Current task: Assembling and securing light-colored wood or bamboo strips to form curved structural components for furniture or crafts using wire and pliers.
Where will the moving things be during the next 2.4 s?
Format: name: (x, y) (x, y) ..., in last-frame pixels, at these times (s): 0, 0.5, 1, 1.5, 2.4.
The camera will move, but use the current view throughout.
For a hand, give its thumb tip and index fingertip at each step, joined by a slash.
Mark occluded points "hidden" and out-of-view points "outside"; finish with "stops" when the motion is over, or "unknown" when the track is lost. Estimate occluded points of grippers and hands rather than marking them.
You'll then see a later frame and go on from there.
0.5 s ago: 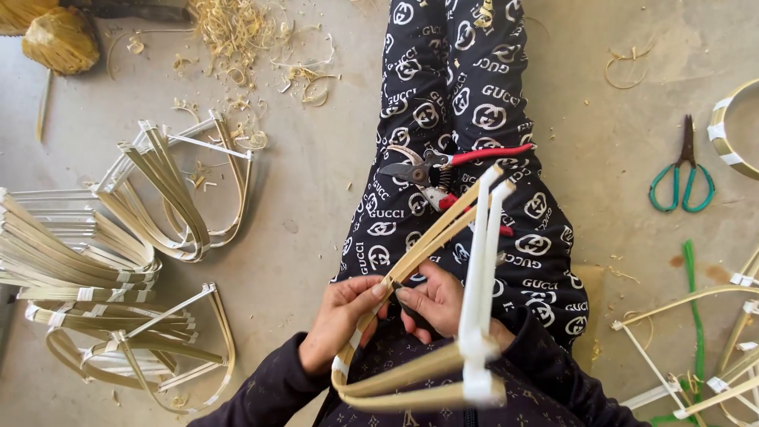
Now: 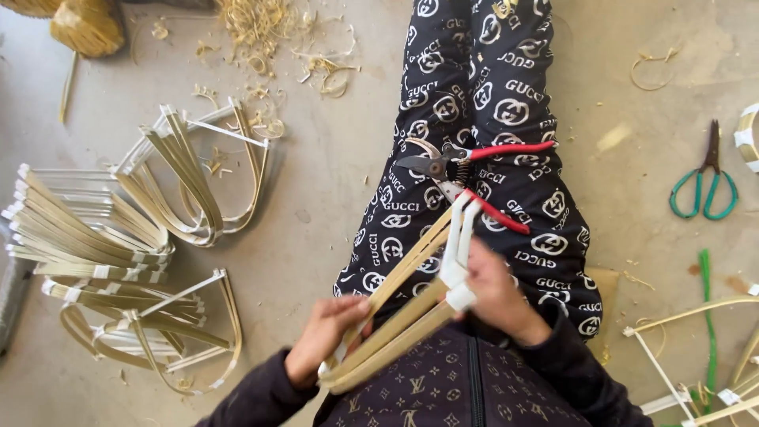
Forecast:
curved bamboo strip frame with white ends: (397, 311) (413, 309) (397, 318) (432, 327) (408, 352)
small dark knife: (419, 282) (430, 278) (424, 291) (418, 303) (447, 309)
left hand: (369, 305)/(372, 321) (385, 301)/(397, 308) (372, 325)/(384, 326) (398, 299)/(412, 304) (363, 343)/(378, 343)
right hand: (446, 268)/(436, 264) (423, 302)/(418, 288) (466, 262)/(452, 258) (419, 307)/(413, 287) (437, 303)/(428, 285)

